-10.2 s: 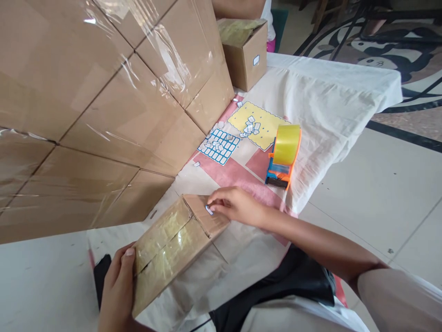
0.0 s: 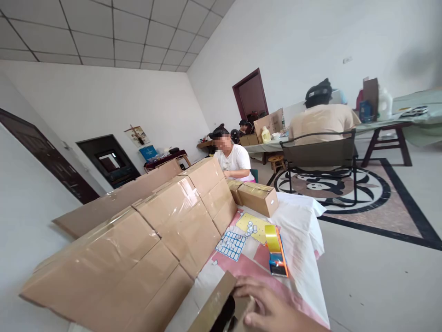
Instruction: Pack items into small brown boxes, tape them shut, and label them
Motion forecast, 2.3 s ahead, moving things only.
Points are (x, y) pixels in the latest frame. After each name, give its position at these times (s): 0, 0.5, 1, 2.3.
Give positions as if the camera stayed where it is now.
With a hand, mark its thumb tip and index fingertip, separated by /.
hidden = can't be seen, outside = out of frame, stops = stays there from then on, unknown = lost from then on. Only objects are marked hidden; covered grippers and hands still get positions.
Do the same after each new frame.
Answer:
small brown cardboard box: (222, 312) (219, 321) outside outside
right hand: (246, 321)/(233, 293) (235, 303)/(228, 270) (235, 298)/(227, 273) (269, 245)/(267, 241)

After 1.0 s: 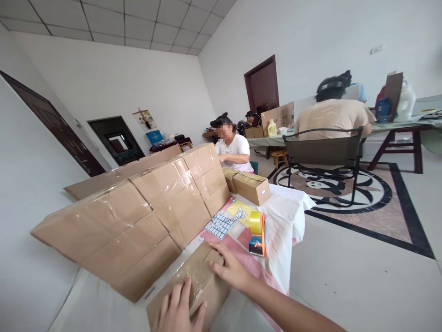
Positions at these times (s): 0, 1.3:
right hand: (209, 265)/(206, 245) (250, 229)/(250, 226)

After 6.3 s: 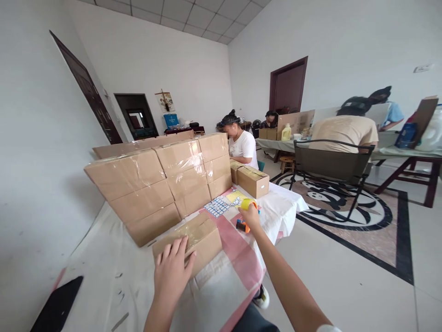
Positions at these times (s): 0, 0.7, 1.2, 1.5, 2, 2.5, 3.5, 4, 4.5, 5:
orange and blue tape dispenser with yellow roll: hidden (244, 244) (248, 234) (265, 295) (258, 220) (251, 214) stops
strip of clear tape: hidden hidden (242, 271) (226, 274) (200, 279) (214, 250) (179, 230) (183, 233) (183, 235) (185, 237)
left hand: (190, 250)/(186, 238) (243, 254)/(246, 267) (239, 276)/(242, 286) unknown

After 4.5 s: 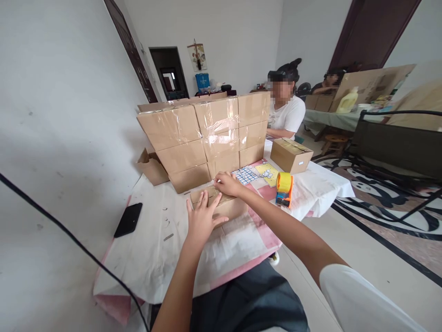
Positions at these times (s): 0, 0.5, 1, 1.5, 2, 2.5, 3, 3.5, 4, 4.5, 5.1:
small brown cardboard box: (218, 203) (218, 204) (219, 202) (218, 204) (218, 203) (217, 205) (220, 203) (219, 201) (217, 196) (219, 194) (223, 195)
left hand: (226, 215)/(220, 195) (221, 210)/(214, 191) (219, 210)/(213, 192) (219, 211)/(212, 189) (219, 210)/(207, 187) (218, 210)/(213, 190) (220, 212)/(222, 196) (228, 209)/(226, 194) (226, 209)/(226, 189) (226, 208)/(229, 188) (256, 157)/(254, 157)
right hand: (216, 183)/(216, 185) (221, 181)/(223, 185) (232, 181)/(231, 185) (208, 178)/(213, 180) (220, 170)/(222, 174) (212, 181)/(212, 183) (223, 175)/(224, 176) (250, 180)/(249, 182) (260, 172)/(263, 172) (265, 175)/(266, 174) (265, 161)/(261, 160)

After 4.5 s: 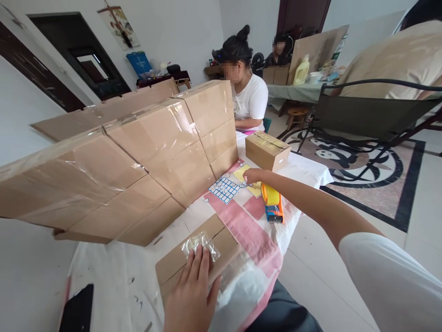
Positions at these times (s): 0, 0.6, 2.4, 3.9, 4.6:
small brown cardboard box: (197, 260) (203, 263) (203, 263) (217, 268) (225, 263)
small white label with blue border: hidden (237, 175) (290, 248) (258, 244) (240, 254)
left hand: (213, 273)/(209, 246) (233, 180)/(230, 178) (276, 211)/(265, 216) (192, 262)/(184, 244) (196, 263)/(187, 243)
right hand: (246, 183)/(247, 181) (243, 175)/(238, 175) (298, 252)/(296, 250) (262, 242)/(259, 242) (240, 254)/(240, 256)

